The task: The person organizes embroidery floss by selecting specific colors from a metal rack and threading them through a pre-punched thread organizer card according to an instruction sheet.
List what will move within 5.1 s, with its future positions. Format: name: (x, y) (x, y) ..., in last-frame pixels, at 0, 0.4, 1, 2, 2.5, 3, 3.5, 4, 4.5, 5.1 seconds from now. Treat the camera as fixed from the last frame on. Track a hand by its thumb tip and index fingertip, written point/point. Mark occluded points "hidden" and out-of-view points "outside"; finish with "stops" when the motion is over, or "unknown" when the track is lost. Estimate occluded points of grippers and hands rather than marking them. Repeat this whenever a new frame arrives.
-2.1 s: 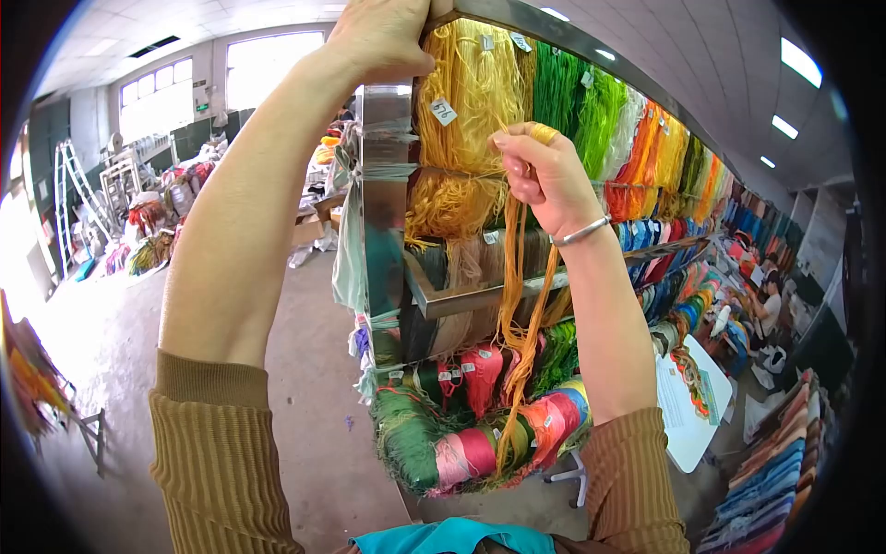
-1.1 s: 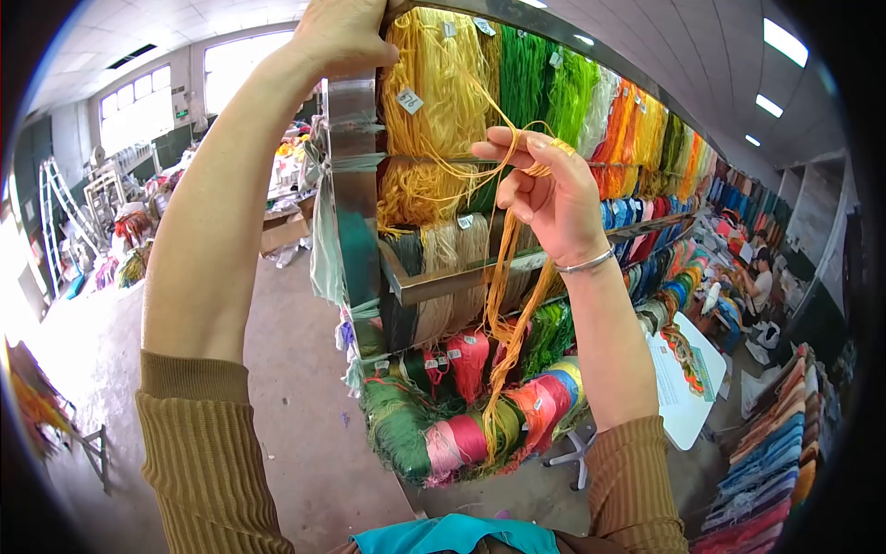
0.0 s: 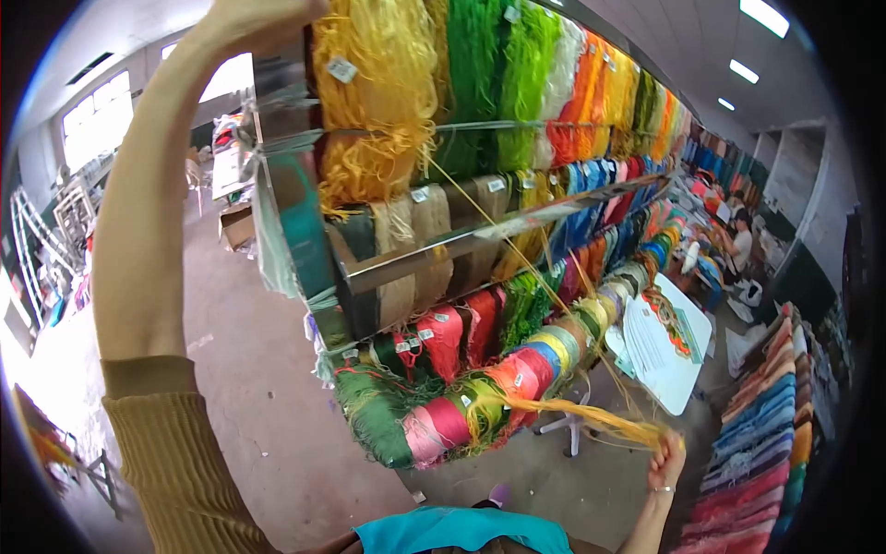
golden yellow floss bundle: (616, 424) (587, 504) (649, 470) (668, 446) (637, 433) (646, 395) (637, 401) (620, 410) (627, 405) (708, 436)
left hand: outside outside (486, 202)/(503, 180) (676, 412)/(680, 414) (738, 368)/(750, 372) (705, 305)/(712, 310) (631, 328)/(637, 328) (629, 350)/(631, 355) (642, 367)/(640, 373) (723, 411)/(723, 413)
right hand: (671, 434)/(671, 439) (667, 511)/(666, 515) (664, 460)/(662, 466) (657, 476)/(650, 477) (606, 527)/(599, 532) (630, 521)/(623, 533) (735, 532)/(729, 542) unknown

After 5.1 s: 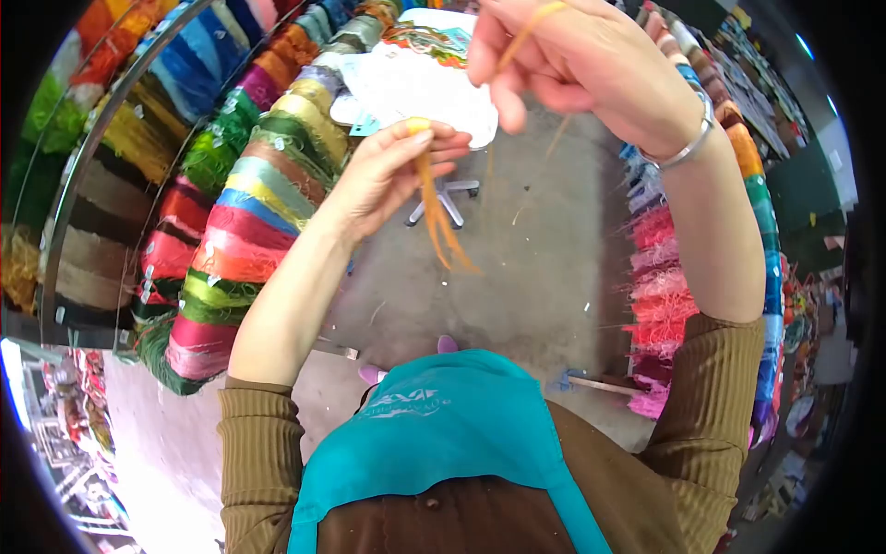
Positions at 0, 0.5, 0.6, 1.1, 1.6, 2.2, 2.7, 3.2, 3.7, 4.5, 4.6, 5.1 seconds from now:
golden yellow floss bundle: (429, 187) (365, 195) (358, 209) (217, 202) (175, 231) (186, 234) (356, 212) (373, 254) (373, 265) stops
left hand: (426, 131)/(452, 130) (339, 123)/(381, 154) (320, 94)/(368, 133) unknown
right hand: outside/(489, 70) (483, 99)/(471, 137) (454, 156)/(454, 193) (377, 247)/(389, 264) (379, 276)/(383, 276) (459, 285)/(462, 273) (369, 264)/(353, 239) (418, 244)/(414, 232) (397, 247)/(396, 249) (387, 254)/(384, 251) (390, 253)/(387, 250) (403, 240)/(397, 242)

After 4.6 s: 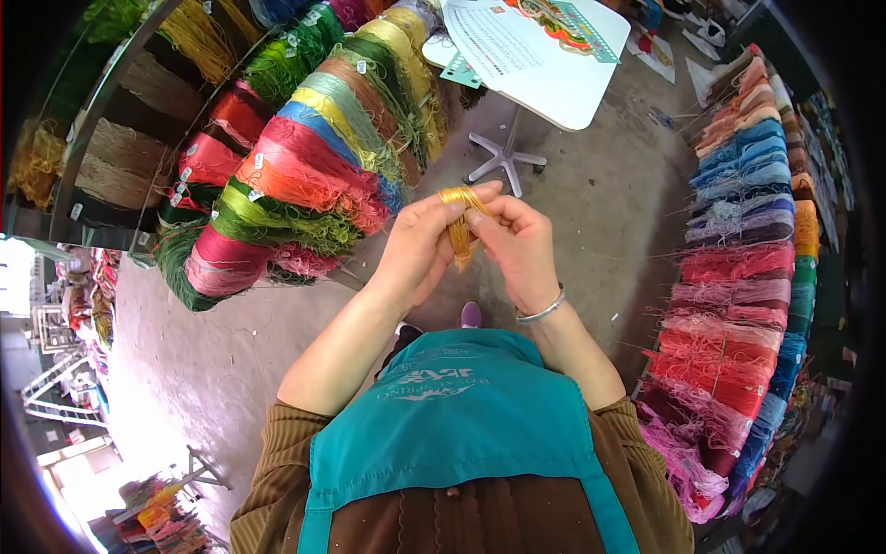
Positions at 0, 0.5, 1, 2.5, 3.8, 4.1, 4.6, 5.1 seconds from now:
golden yellow floss bundle: (460, 222) (458, 223) (463, 224) (465, 220) (465, 217) (480, 214) (482, 209) (485, 208)
left hand: (459, 204)/(489, 193) (443, 195)/(485, 187) (447, 200)/(492, 191) (438, 189)/(485, 182) (435, 184)/(479, 180) (446, 189)/(495, 189) (455, 199)/(487, 183) (463, 211)/(475, 180)
right hand: (474, 217)/(471, 212) (493, 207)/(485, 207) (470, 221)/(467, 217) (470, 214)/(463, 204) (506, 199)/(497, 193) (466, 218)/(462, 212) (479, 218)/(477, 217) (482, 217)/(482, 212)

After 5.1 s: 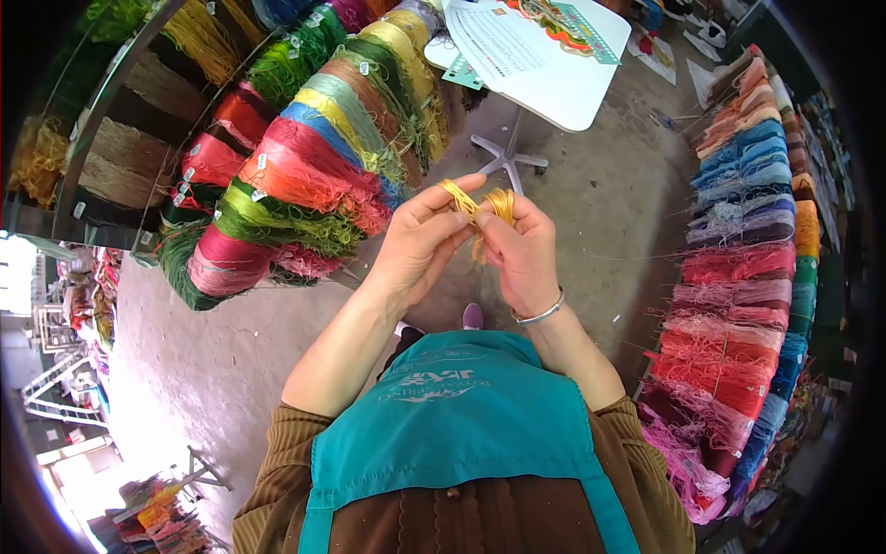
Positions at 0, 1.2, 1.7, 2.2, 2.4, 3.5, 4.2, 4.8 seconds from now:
left hand: (465, 211)/(477, 180) (467, 211)/(475, 179) (459, 211)/(476, 180) (457, 210)/(476, 182) (458, 204)/(474, 181) (460, 206)/(470, 183) (437, 192)/(482, 181) (442, 198)/(485, 185)
right hand: (484, 216)/(484, 212) (487, 211)/(484, 211) (493, 210)/(490, 213) (497, 204)/(491, 208) (495, 203)/(492, 209) (492, 204)/(492, 210) (486, 207)/(477, 207) (474, 217)/(470, 215)

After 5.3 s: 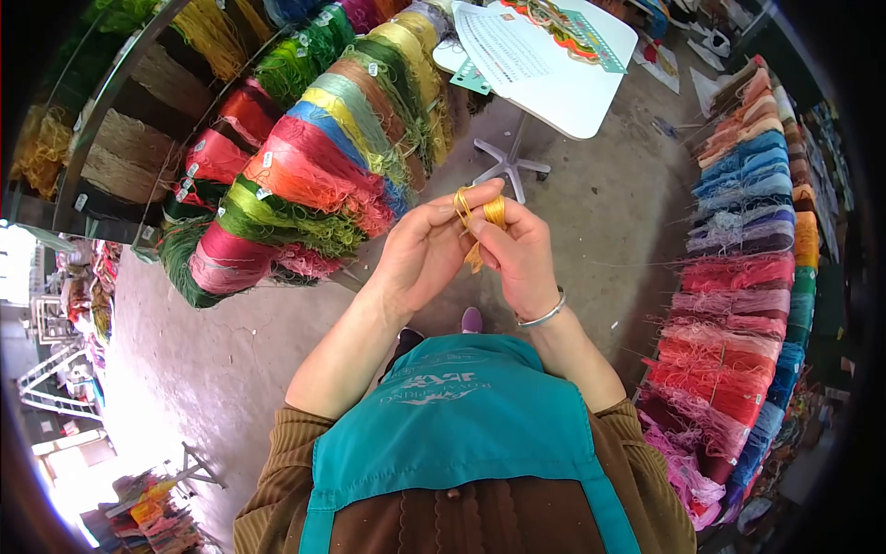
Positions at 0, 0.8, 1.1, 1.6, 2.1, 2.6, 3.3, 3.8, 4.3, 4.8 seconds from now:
golden yellow floss bundle: (489, 213) (425, 210) (333, 205) (68, 189) (54, 141) (44, 149) hidden (54, 209) (268, 224) (330, 234)
left hand: (446, 205)/(493, 189) (392, 202)/(426, 195) (286, 230)/(310, 215) (76, 267)/(73, 246) unknown
right hand: (475, 223)/(471, 219) (422, 221)/(419, 224) (361, 148)/(338, 156) (39, 133)/(42, 136) unknown

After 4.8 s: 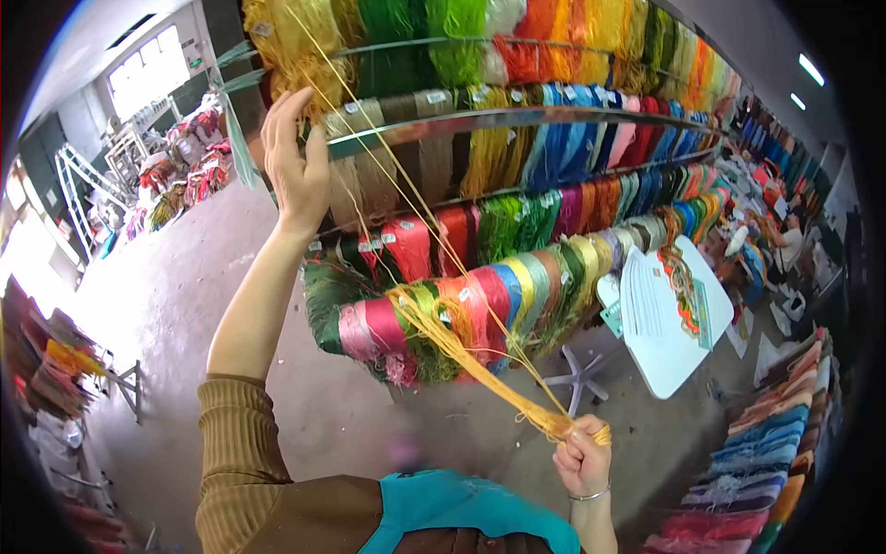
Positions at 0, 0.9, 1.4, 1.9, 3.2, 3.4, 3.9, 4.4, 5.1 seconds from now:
golden yellow floss bundle: (519, 402) (655, 469) (680, 492) (665, 496) (602, 445) (601, 442) (664, 406) (643, 368) (711, 356)
left hand: (316, 131)/(308, 93) (535, 419)/(539, 424) (678, 475)/(687, 465) (646, 441)/(636, 444) (614, 432)/(617, 433) (614, 425)/(622, 412) (682, 430)/(690, 399) (598, 405)/(595, 412) (556, 394)/(560, 412)
right hand: (578, 431)/(572, 435) (711, 475)/(707, 472) (701, 478)/(696, 475) (706, 486)/(704, 484) (613, 452)/(615, 456) (624, 438)/(624, 438) (739, 328)/(726, 341) (822, 194)/(817, 207) unknown

